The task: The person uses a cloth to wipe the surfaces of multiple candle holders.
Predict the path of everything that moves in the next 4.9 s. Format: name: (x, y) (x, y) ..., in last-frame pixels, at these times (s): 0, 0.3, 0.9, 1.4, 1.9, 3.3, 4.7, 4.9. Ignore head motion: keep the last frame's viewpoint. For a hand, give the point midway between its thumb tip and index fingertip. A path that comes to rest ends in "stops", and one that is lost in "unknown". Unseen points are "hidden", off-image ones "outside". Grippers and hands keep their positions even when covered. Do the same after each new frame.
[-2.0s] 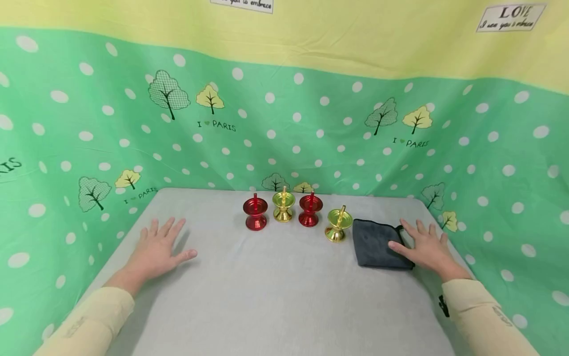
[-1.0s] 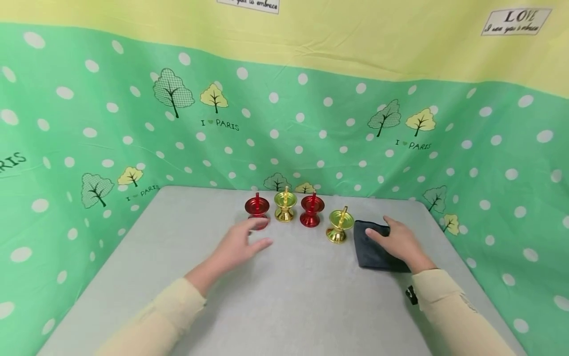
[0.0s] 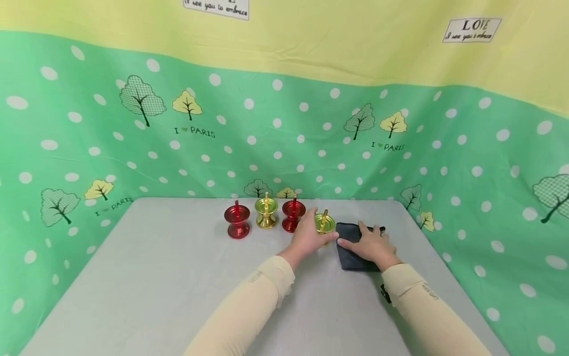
gold candle holder: (324, 228) (323, 230) (321, 234) (293, 241) (259, 247) (254, 251) (265, 259) (264, 261)
dark gray cloth: (359, 248) (358, 248) (358, 248) (358, 248) (353, 231) (317, 246) (290, 258) (292, 260)
left hand: (323, 221) (322, 222) (321, 224) (296, 230) (264, 237) (259, 238) (266, 242) (266, 245)
right hand: (349, 233) (348, 234) (351, 236) (348, 235) (345, 216) (307, 226) (278, 255) (278, 257)

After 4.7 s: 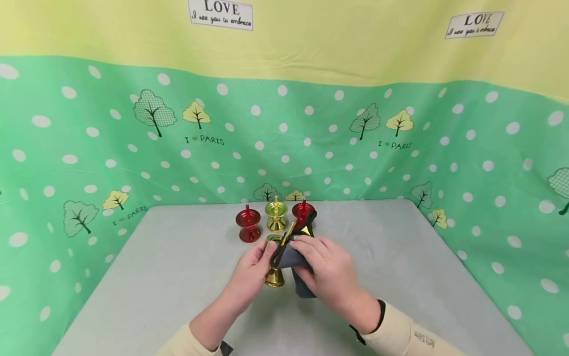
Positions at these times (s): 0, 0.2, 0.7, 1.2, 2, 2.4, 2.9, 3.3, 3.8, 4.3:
gold candle holder: (276, 260) (276, 262) (281, 260) (280, 261) (278, 263) (275, 257) (274, 255) (274, 261) (277, 256) (273, 236)
dark gray cloth: (301, 258) (303, 259) (306, 258) (307, 259) (305, 263) (302, 260) (302, 266) (314, 272) (317, 257) (291, 265)
left hand: (277, 244) (277, 247) (277, 247) (273, 249) (274, 248) (274, 246) (276, 249) (274, 259) (272, 244) (266, 226)
right hand: (289, 256) (289, 258) (294, 254) (292, 254) (292, 257) (289, 254) (285, 264) (289, 263) (304, 237) (283, 245)

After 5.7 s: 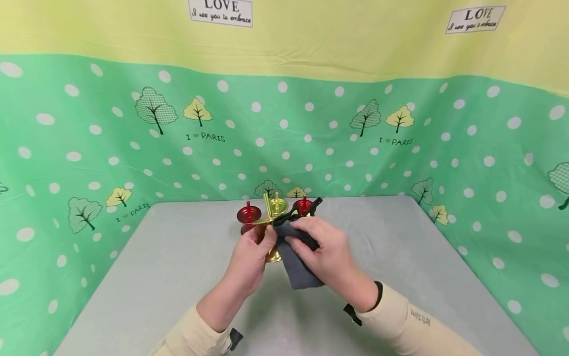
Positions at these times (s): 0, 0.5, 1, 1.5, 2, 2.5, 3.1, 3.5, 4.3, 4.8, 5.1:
gold candle holder: (272, 232) (271, 230) (273, 232) (270, 236) (271, 234) (271, 234) (266, 235) (267, 232) (267, 236) (270, 249) (261, 246)
dark gray cloth: (299, 254) (296, 257) (300, 252) (304, 251) (303, 251) (298, 255) (292, 261) (299, 254) (302, 268) (307, 267) (291, 282)
left hand: (272, 221) (271, 225) (272, 229) (264, 224) (265, 225) (268, 229) (268, 228) (261, 224) (264, 230) (264, 239) (259, 240)
right hand: (288, 233) (286, 234) (291, 230) (289, 231) (287, 231) (285, 233) (280, 237) (285, 230) (284, 246) (286, 249) (277, 262)

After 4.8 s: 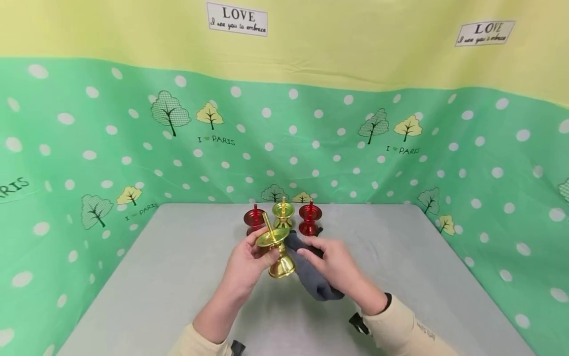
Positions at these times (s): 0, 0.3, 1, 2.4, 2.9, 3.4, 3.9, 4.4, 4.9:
dark gray cloth: (314, 270) (298, 284) (311, 280) (306, 292) (306, 286) (309, 281) (304, 285) (307, 283) (312, 280)
right hand: (293, 252) (285, 265) (292, 262) (289, 267) (286, 261) (288, 265) (284, 266) (288, 261) (291, 258)

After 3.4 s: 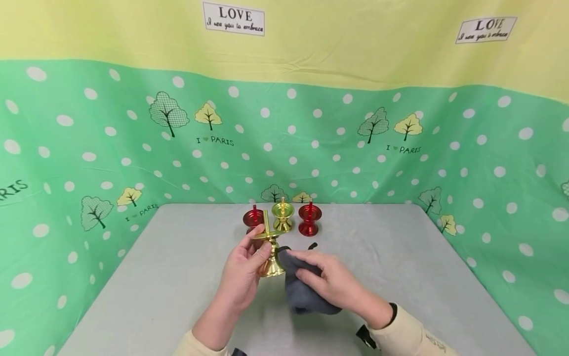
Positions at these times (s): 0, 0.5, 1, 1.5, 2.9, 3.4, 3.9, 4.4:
gold candle holder: (270, 250) (276, 246) (281, 243) (288, 244) (311, 248) (341, 233) (344, 226) (349, 224)
dark gray cloth: (307, 283) (301, 287) (305, 285) (310, 282) (347, 280) (399, 277) (394, 281) (394, 278)
left hand: (264, 237) (269, 235) (269, 232) (272, 236) (305, 240) (340, 234) (342, 230) (323, 232)
right hand: (286, 266) (281, 268) (286, 263) (289, 259) (333, 258) (390, 252) (386, 256) (384, 253)

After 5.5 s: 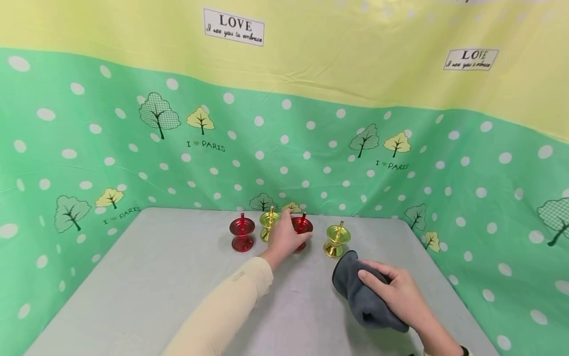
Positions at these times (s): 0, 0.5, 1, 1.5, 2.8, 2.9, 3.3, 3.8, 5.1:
red candle holder: (301, 232) (283, 235) (269, 253) (269, 254) (268, 285) (270, 284) (277, 273) (269, 266) (262, 284)
dark gray cloth: (365, 295) (343, 273) (301, 270) (298, 267) (300, 297) (301, 298) (299, 280) (287, 282) (292, 293)
left hand: (298, 222) (283, 224) (277, 258) (277, 259) (271, 269) (272, 269) (273, 262) (270, 263) (261, 270)
right hand: (356, 267) (339, 249) (283, 262) (282, 255) (279, 289) (281, 287) (287, 269) (273, 271) (273, 283)

